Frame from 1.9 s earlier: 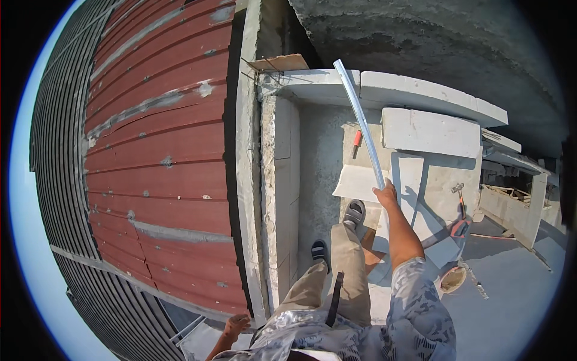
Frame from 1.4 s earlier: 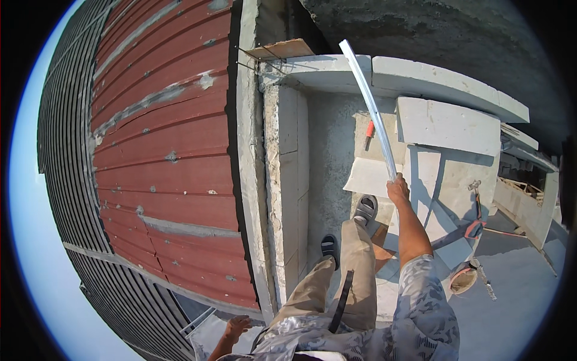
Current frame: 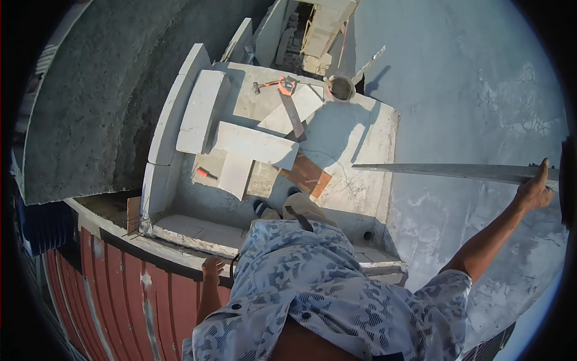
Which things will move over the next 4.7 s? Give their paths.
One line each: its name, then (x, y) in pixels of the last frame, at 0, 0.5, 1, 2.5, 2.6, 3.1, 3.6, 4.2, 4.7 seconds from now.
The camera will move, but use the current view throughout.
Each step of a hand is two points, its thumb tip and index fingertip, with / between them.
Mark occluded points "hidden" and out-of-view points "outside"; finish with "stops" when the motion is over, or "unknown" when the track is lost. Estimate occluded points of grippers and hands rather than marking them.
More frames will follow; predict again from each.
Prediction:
long metal straightedge bar: (460, 171) (475, 235) (459, 288) (441, 316) (443, 316) (447, 308) (445, 296) (443, 292) (438, 290)
left hand: (215, 257)/(216, 254) (223, 209)/(221, 207) (245, 166)/(242, 164) (261, 152)/(260, 150) (273, 148)/(270, 146) (290, 155)/(287, 153) (473, 233)/(469, 204) (494, 291)/(490, 275) (485, 294)/(492, 273)
right hand: (543, 159)/(541, 166) (535, 256)/(527, 259) (500, 311)/(497, 315) (475, 341)/(470, 341) (476, 338)/(472, 338) (482, 322)/(477, 325) (480, 307)/(477, 311) (478, 300)/(473, 304) (472, 313)/(466, 329)

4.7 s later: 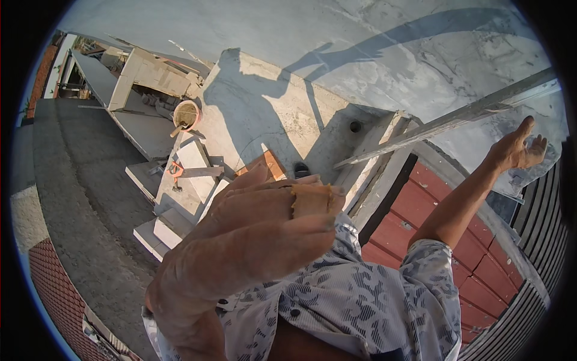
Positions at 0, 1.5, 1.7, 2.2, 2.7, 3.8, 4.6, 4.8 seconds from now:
left hand: (303, 354)/(320, 228) (248, 251)/(249, 250) (258, 263)/(258, 262) (247, 247)/(248, 246) (263, 260)/(267, 261) (263, 257)/(265, 256) (245, 281)/(249, 279) (245, 290)/(249, 288)
right hand: (524, 113)/(540, 138) (346, 166)/(347, 164) (359, 187)/(358, 187) (340, 147)/(342, 148) (341, 150)/(346, 152) (342, 147)/(345, 147) (300, 181)/(302, 178) (273, 183)/(277, 180)

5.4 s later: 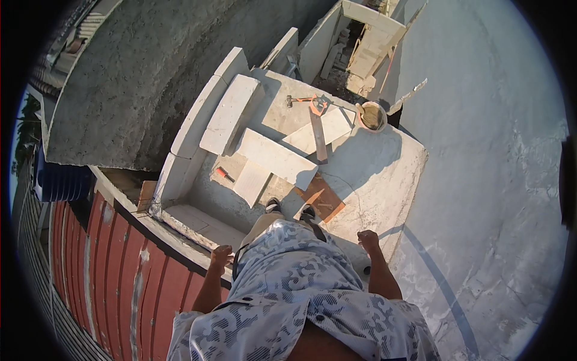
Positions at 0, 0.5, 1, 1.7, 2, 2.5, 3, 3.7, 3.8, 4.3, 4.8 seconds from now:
left hand: (230, 248)/(231, 247) (234, 247)/(234, 247) (204, 220)/(206, 220) (210, 220)/(212, 221) (204, 172)/(205, 177) (212, 128)/(211, 135) (218, 136)/(217, 145) (259, 221)/(250, 226) (259, 226)/(250, 233) (254, 240)/(246, 245) (254, 240)/(248, 244)
right hand: (358, 233)/(359, 234) (363, 221)/(364, 224) (321, 180)/(324, 182) (309, 150)/(313, 149) (293, 110)/(299, 112) (285, 89)/(290, 89) (269, 94)/(271, 95) (244, 162)/(246, 159) (239, 170)/(240, 167) (231, 177)/(226, 174) (232, 172)/(233, 171)

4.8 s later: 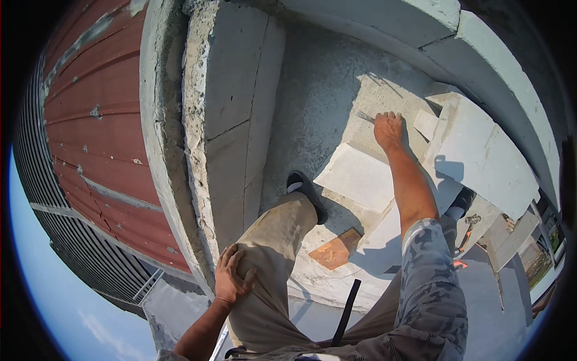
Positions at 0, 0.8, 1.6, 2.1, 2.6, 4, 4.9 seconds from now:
chisel with orange-red handle: (379, 122) (531, 177) (519, 108) (521, 117) (525, 93) (331, 311) outside
ball-peen hammer: (468, 232) (468, 232) (468, 232) (462, 228) (472, 220) (302, 352) outside
left hand: (252, 272)/(241, 252) (514, 176)/(528, 145) (518, 123)/(513, 84) (521, 134)/(515, 97) (512, 117)/(506, 79) (324, 290)/(313, 286) (331, 356)/(336, 346)
right hand: (377, 123)/(378, 120) (484, 244)/(485, 241) (448, 221)/(449, 221) (453, 220)/(455, 217) (466, 217)/(466, 216) (294, 341)/(293, 340) outside

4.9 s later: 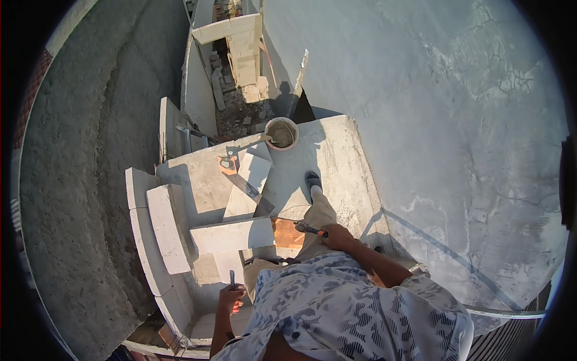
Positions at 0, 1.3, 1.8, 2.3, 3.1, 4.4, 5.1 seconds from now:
chisel with orange-red handle: (234, 290) (289, 179) (296, 185) (305, 203) (297, 201) (295, 160) (314, 123)
ball-peen hammer: (316, 231) (359, 156) (333, 136) (288, 129) (328, 151) (354, 186) (364, 138)
mortar bucket with trowel: (281, 134) (281, 134) (281, 134) (279, 132) (330, 148) (372, 168) (372, 168)
left hand: (245, 291)/(242, 289) (298, 183)/(295, 186) (306, 187)/(296, 190) (310, 201)/(302, 202) (306, 200)/(296, 202) (297, 163)/(290, 163) (319, 122)/(316, 125)
right hand: (320, 240)/(324, 233) (362, 166)/(362, 164) (330, 142)/(333, 142) (281, 131)/(281, 133) (327, 156)/(330, 157) (350, 194)/(352, 196) (360, 143)/(364, 147)

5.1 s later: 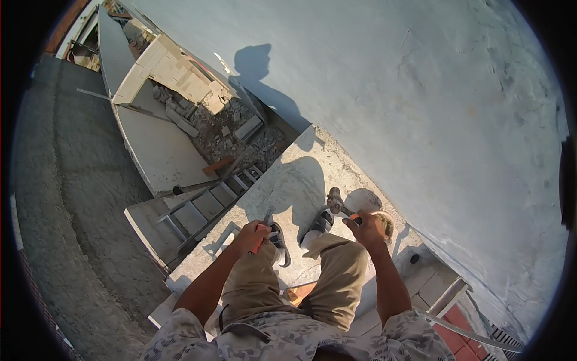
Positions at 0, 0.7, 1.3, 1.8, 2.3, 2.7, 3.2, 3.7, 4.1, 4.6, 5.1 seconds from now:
chisel with orange-red handle: (261, 233) (289, 180) (311, 160) (325, 140) (334, 139) (334, 139) (337, 139) (340, 138) (336, 137) (341, 136) (344, 135)
ball-peen hammer: (349, 213) (380, 178) (349, 192) (343, 193) (334, 206) (338, 197) (345, 189) (354, 183) (349, 201) (351, 179) (353, 184)
left hand: (267, 230)/(267, 230) (295, 177)/(293, 178) (315, 157)/(315, 161) (328, 132)/(330, 138) (343, 129)/(340, 135) (339, 130)/(336, 136) (344, 128)/(341, 135) (346, 128)/(344, 135) (341, 126)/(340, 132) (345, 124)/(343, 131) (343, 120)/(343, 127)
right hand: (345, 221)/(355, 220) (373, 173)/(381, 177) (352, 191)/(358, 191) (343, 194)/(351, 193) (338, 194)/(344, 197) (347, 183)/(350, 186) (350, 189)/(355, 190) (356, 182)/(361, 185) (351, 189)/(356, 197) (352, 181)/(356, 182) (348, 186)/(354, 188)

